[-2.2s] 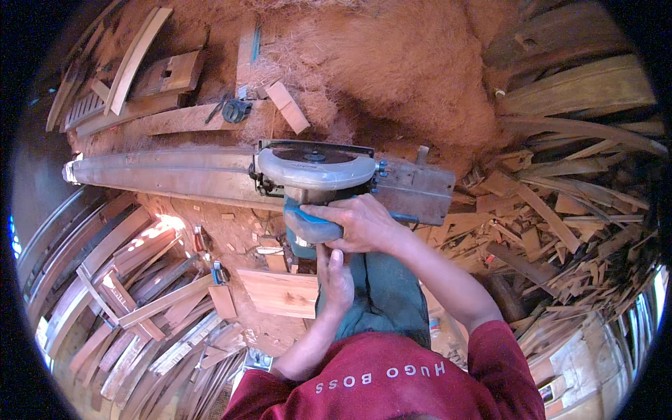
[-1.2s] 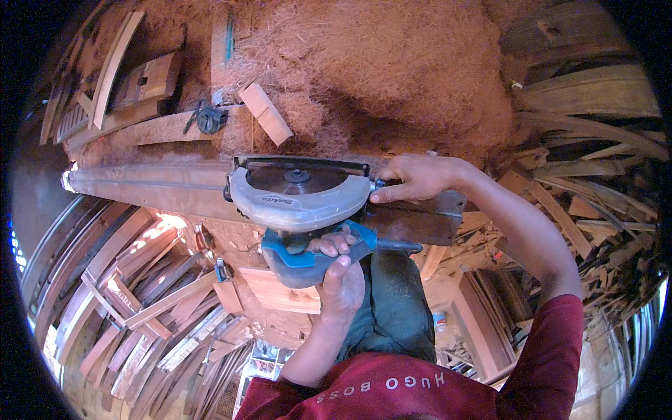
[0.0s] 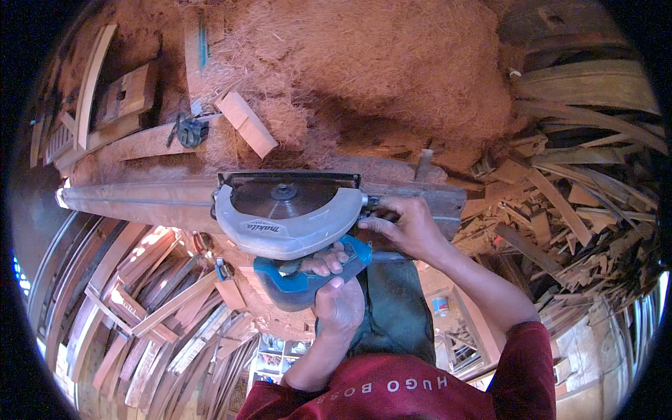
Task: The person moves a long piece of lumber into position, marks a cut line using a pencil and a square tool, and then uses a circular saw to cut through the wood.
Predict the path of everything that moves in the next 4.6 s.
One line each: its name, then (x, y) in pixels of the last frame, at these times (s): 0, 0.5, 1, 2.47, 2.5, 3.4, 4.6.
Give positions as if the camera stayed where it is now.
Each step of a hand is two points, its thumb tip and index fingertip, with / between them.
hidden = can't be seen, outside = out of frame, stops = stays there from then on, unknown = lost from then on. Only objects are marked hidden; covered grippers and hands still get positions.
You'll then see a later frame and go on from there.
blue and silver circular saw: (294, 233) (292, 236) (290, 238) (290, 232) (290, 230) (295, 196) (289, 230)
left hand: (339, 284)/(322, 271) (341, 289)/(322, 273) (335, 294)/(315, 278) (344, 257)/(328, 254) (343, 257)/(328, 253) (358, 226)/(351, 225) (253, 312)/(254, 308)
right hand: (363, 229)/(375, 220) (365, 227)/(373, 213) (366, 225)/(375, 210) (378, 196)/(381, 173) (380, 199)/(383, 175) (386, 157)/(384, 178) (166, 279)/(163, 273)

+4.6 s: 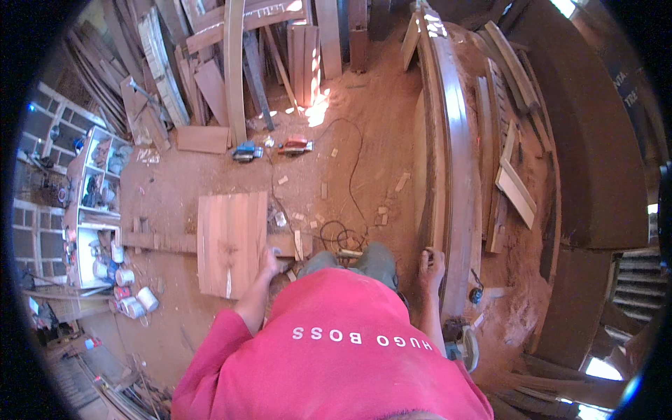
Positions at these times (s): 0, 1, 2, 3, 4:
left hand: (279, 256)/(279, 254) (264, 190)/(254, 185) (338, 249)/(340, 257) (316, 242)/(320, 244) (316, 218)/(319, 220)
right hand: (425, 252)/(427, 249) (383, 97)/(386, 100) (354, 123)/(354, 124) (280, 145)/(280, 143) (299, 166)/(300, 161)

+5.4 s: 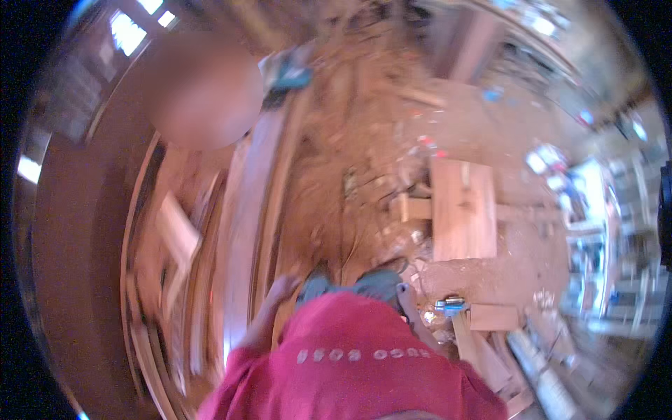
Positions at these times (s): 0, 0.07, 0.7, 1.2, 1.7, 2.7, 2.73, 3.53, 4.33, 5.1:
saw edge guide (wooden block with metal bar): hidden hidden hidden hidden hidden (508, 3) (508, 3) (508, 3) (512, 7) (523, 12)
left hand: (328, 264)/(328, 256) (297, 269)/(292, 270) (314, 238)/(312, 238) (364, 158)/(355, 162) (382, 135)/(379, 138) (456, 77)/(452, 79) (457, 70)/(452, 71) (515, 5)/outside (518, 9)/(511, 2) (530, 12)/(524, 8)
right hand: (411, 284)/(412, 286) (402, 278)/(405, 281) (407, 284)/(411, 284) (451, 231)/(451, 233) (467, 187)/(465, 193) (510, 134)/(510, 137) (510, 125)/(509, 128) (533, 102)/(534, 105) (548, 89)/(548, 90) (534, 44)/(532, 45)

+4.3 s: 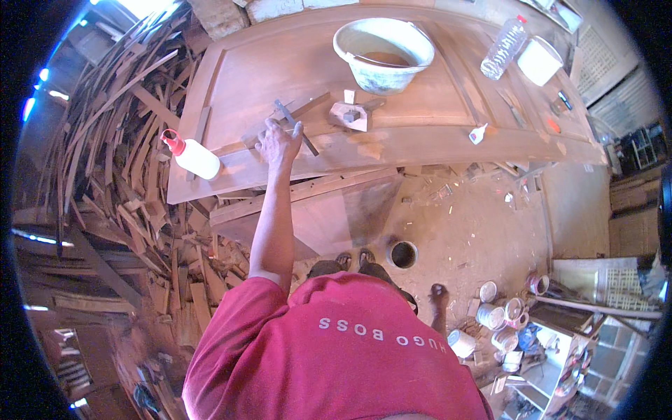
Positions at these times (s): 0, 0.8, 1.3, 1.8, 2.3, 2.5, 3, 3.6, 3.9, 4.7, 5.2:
blue and silver circular saw: (145, 399) (145, 399) (145, 399) (145, 399) (145, 399) (145, 399) (145, 399) (145, 399) (145, 399) (145, 399) (156, 410)
saw edge guide (wooden block with metal bar): (289, 119) (248, 246) (252, 404) outside outside outside outside outside outside outside outside
left hand: (298, 127)/(271, 119) (250, 272)/(233, 254) (263, 418)/(252, 407) outside outside outside outside outside outside outside outside
right hand: (425, 285)/(427, 284) (357, 251)/(355, 248) outside/(302, 418) outside outside outside outside outside outside (146, 419)/(147, 417) (146, 417)/(139, 414)

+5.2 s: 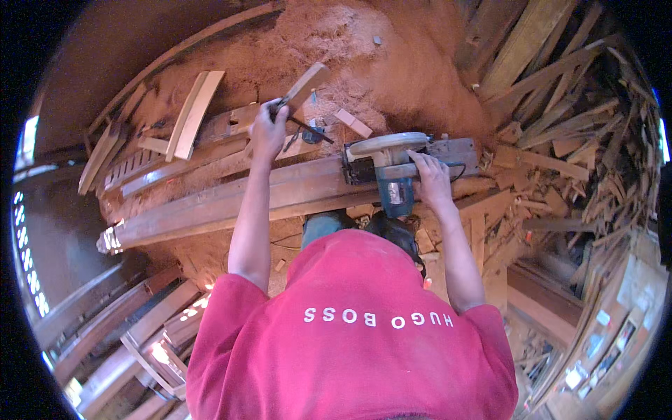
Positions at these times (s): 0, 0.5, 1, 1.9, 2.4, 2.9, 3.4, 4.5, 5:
saw edge guide (wooden block with metal bar): (288, 102) (324, 95) (330, 92) (350, 116) (349, 119) (343, 112) (341, 111) (336, 110) (336, 108)
left hand: (285, 107)/(277, 102) (322, 86)/(318, 88) (328, 82)/(325, 84) (350, 110)/(344, 112) (349, 113)/(344, 115) (342, 104)/(338, 108) (338, 112)/(333, 99) (343, 204)/(349, 190) (348, 212)/(347, 185)
right hand: (417, 179)/(414, 153) (423, 174)/(418, 163) (424, 193)/(421, 177) (427, 191)/(422, 178) (426, 192)/(422, 177) (425, 178)/(418, 163) (426, 180)/(421, 164) (423, 175)/(417, 157) (423, 173)/(418, 157)

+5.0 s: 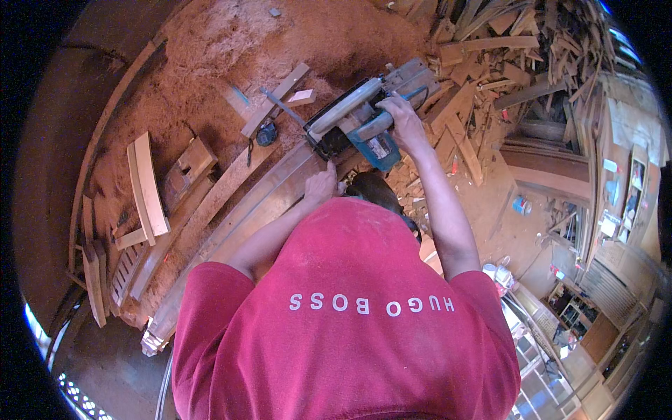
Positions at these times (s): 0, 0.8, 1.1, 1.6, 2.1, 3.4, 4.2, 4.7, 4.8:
left hand: (342, 185)/(326, 162) (341, 189)/(329, 160) (336, 182)/(330, 164) (342, 188)/(330, 162) (346, 189)/(332, 169) (308, 143)/(304, 141) (295, 145)/(293, 143) (302, 144)/(297, 142) (300, 148)/(295, 145)

